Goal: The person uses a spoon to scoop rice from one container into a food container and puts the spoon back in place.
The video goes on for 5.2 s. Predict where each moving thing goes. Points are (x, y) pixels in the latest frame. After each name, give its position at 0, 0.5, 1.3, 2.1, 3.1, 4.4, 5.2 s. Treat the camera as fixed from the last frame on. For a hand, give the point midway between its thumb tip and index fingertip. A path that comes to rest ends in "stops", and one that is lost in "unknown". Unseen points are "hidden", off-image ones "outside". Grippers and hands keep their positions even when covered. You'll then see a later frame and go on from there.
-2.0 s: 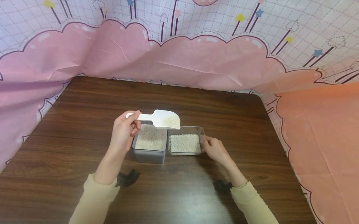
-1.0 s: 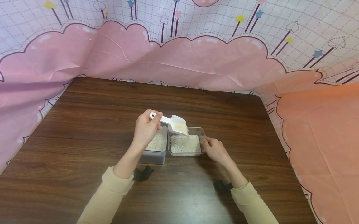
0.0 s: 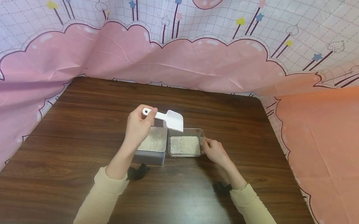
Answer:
white plastic scoop: (168, 119) (148, 111) (140, 121) (144, 131) (146, 133) (143, 134) (140, 131)
left hand: (159, 112) (135, 105) (133, 112) (142, 121) (146, 126) (135, 126) (126, 126)

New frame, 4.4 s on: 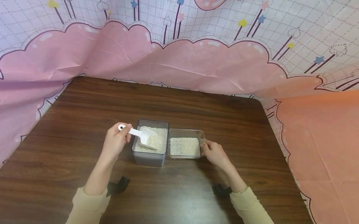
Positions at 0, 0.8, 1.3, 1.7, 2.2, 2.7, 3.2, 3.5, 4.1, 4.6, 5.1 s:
white plastic scoop: (143, 135) (140, 132) (142, 128) (152, 124) (168, 124) (175, 125) (176, 128) (175, 125) (159, 118) (140, 122) (142, 129)
left hand: (135, 126) (126, 126) (127, 124) (136, 120) (154, 118) (166, 117) (173, 119) (167, 116) (144, 112) (128, 114) (139, 120)

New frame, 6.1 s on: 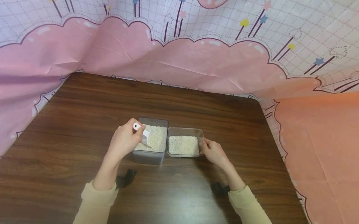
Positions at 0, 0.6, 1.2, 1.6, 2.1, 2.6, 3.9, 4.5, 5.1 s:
white plastic scoop: (145, 134) (143, 133) (140, 133) (139, 129) (141, 124) (152, 118) (179, 127) (165, 121) (146, 120)
left hand: (146, 127) (142, 126) (130, 126) (124, 124) (124, 120) (136, 113) (175, 119) (154, 114) (132, 113)

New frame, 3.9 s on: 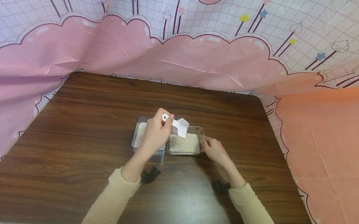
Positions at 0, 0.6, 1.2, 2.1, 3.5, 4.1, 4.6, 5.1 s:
white plastic scoop: (178, 125) (164, 119) (145, 118) (141, 128) (143, 131) (141, 130) (139, 128) (139, 125)
left hand: (175, 117) (153, 112) (131, 112) (139, 120) (142, 126) (133, 124) (126, 123) (125, 121)

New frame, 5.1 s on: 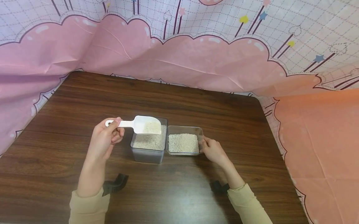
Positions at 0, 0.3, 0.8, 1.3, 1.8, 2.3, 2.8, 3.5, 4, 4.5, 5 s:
white plastic scoop: (139, 124) (143, 123) (162, 120) (171, 123) (172, 121) (154, 113) (135, 121) (143, 129) (145, 132) (141, 132) (141, 132)
left hand: (125, 121) (128, 120) (148, 115) (164, 115) (168, 115) (139, 109) (129, 113) (144, 119) (145, 126) (143, 125) (137, 125)

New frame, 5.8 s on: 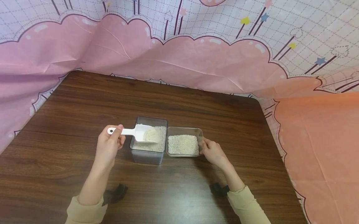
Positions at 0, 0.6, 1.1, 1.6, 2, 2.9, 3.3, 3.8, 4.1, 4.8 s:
white plastic scoop: (139, 133) (138, 126) (144, 123) (161, 119) (168, 122) (170, 118) (149, 115) (134, 118) (137, 123) (141, 131)
left hand: (125, 128) (123, 123) (127, 120) (146, 115) (159, 115) (158, 111) (133, 110) (119, 113) (128, 115) (138, 123)

